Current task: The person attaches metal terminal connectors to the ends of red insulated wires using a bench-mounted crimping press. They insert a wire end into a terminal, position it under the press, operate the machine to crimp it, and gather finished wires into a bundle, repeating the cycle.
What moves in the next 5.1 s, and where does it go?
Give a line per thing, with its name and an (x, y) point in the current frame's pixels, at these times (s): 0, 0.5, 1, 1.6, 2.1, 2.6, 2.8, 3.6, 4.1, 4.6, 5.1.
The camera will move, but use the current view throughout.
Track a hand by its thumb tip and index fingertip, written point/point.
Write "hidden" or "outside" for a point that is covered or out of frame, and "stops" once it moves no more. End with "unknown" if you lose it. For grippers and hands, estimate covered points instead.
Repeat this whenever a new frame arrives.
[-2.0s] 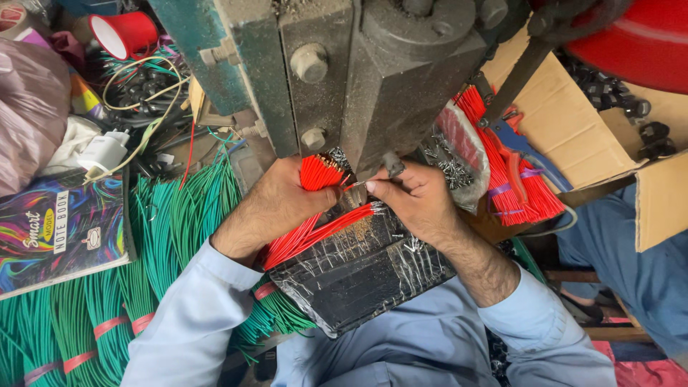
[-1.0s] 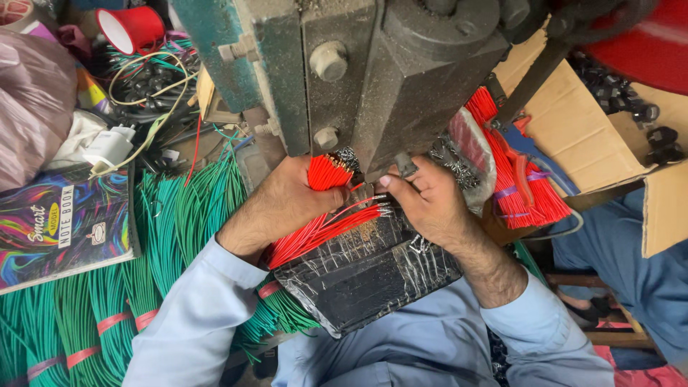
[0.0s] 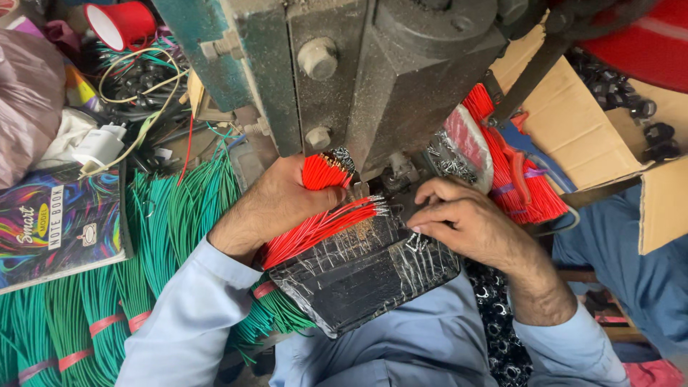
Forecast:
right hand: (418, 230)/(410, 222) (382, 182)/(381, 178) (377, 184)/(377, 185) (431, 232)/(424, 218) (408, 186)/(404, 183) (374, 185)/(379, 188) (375, 183)/(374, 183) (409, 202)/(403, 199) (374, 184)/(379, 187) (378, 180)/(374, 181) (422, 221)/(413, 210)

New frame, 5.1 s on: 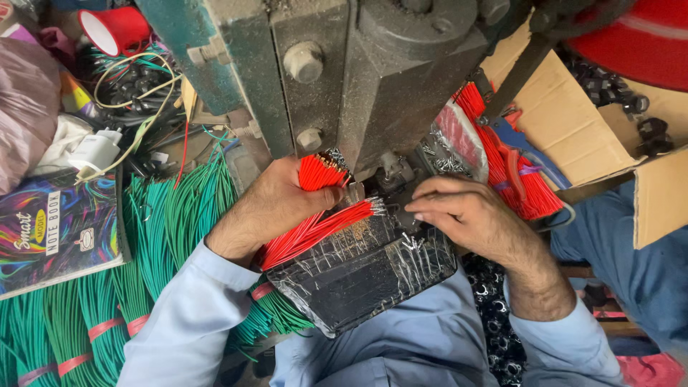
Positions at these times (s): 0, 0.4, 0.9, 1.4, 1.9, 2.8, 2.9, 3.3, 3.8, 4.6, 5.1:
right hand: (419, 219)/(410, 208) (400, 186)/(393, 180) (370, 182)/(373, 183) (379, 197)/(374, 191) (401, 206)/(398, 201) (374, 180)/(371, 182) (369, 181)/(370, 182) (410, 245)/(404, 231) (404, 184)/(398, 179) (370, 181)/(367, 180) (371, 182)/(367, 179)

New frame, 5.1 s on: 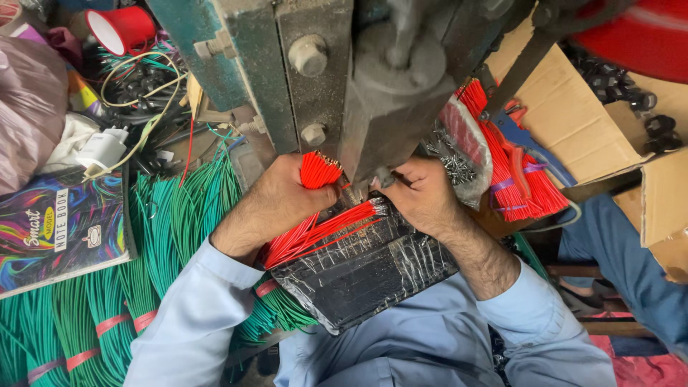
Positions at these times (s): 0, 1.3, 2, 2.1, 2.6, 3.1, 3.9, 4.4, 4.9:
right hand: (375, 180)/(371, 177) (380, 177)/(377, 176) (375, 187)/(371, 179) (385, 199)/(378, 191) (400, 196)/(397, 189) (373, 181)/(375, 182) (370, 184)/(366, 182) (420, 238)/(419, 230) (391, 179)/(385, 173)

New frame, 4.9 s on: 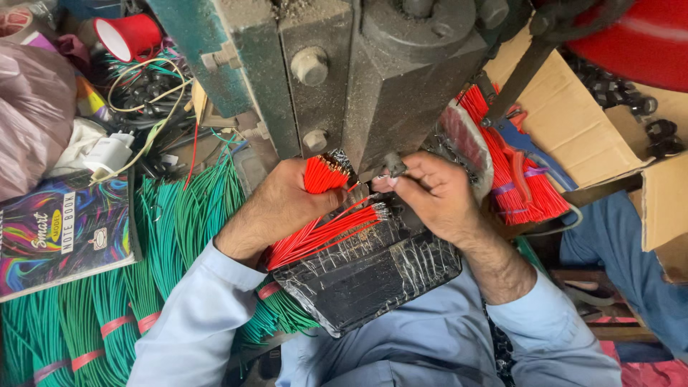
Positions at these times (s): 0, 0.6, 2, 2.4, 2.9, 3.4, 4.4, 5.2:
pinch of small metal terminals: hidden hidden hidden hidden hidden (429, 209) (406, 229) (406, 229)
right hand: (395, 182)/(389, 176) (379, 182)/(377, 183) (478, 176)/(470, 162) (467, 169)/(454, 156) (467, 174)/(453, 164) (434, 208)/(422, 205) (430, 219)/(424, 213) (432, 208)/(429, 192)

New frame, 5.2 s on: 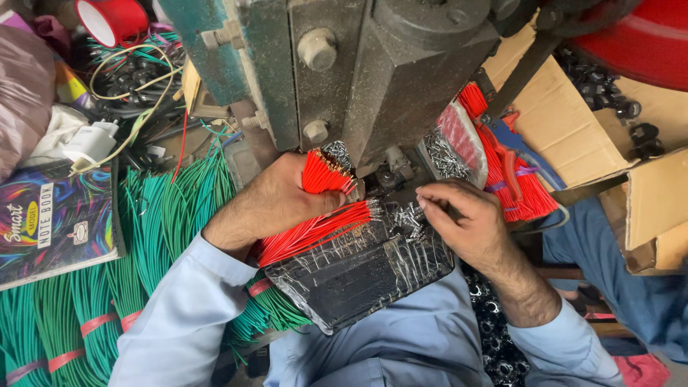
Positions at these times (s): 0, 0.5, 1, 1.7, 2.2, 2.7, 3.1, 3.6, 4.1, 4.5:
left hand: (342, 203)/(347, 193) (337, 198)/(345, 189) (335, 192)/(340, 185) (339, 198)/(342, 191) (341, 199)/(346, 191) (333, 192)/(339, 184) (334, 193)/(341, 183) (339, 197)/(342, 189) (341, 197)/(345, 188) (333, 196)/(342, 188)
right hand: (427, 205)/(424, 189) (394, 179)/(389, 174) (370, 180)/(372, 179) (376, 192)/(370, 184) (410, 209)/(413, 203) (379, 181)/(376, 173) (368, 181)/(369, 182) (371, 191)/(365, 181) (413, 201)/(412, 193) (384, 182)/(376, 176)

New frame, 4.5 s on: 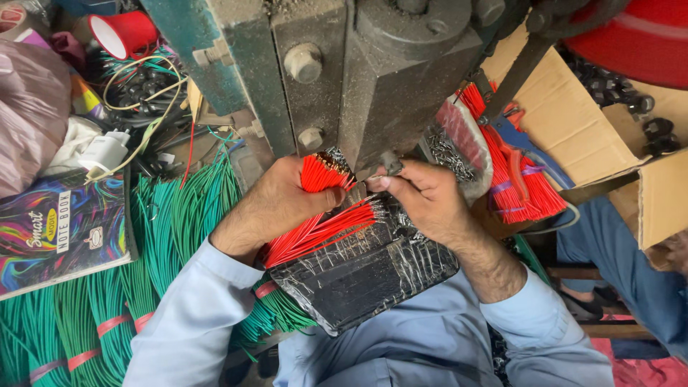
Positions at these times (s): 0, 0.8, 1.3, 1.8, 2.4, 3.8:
left hand: (337, 198)/(346, 190) (333, 192)/(332, 191) (346, 203)/(348, 198) (344, 198)/(344, 195) (338, 193)/(340, 191) (334, 194)/(340, 191)
right hand: (388, 183)/(380, 178) (374, 179)/(373, 180) (405, 199)/(399, 192) (406, 188)/(401, 183) (372, 183)/(376, 183) (370, 181)/(375, 182)

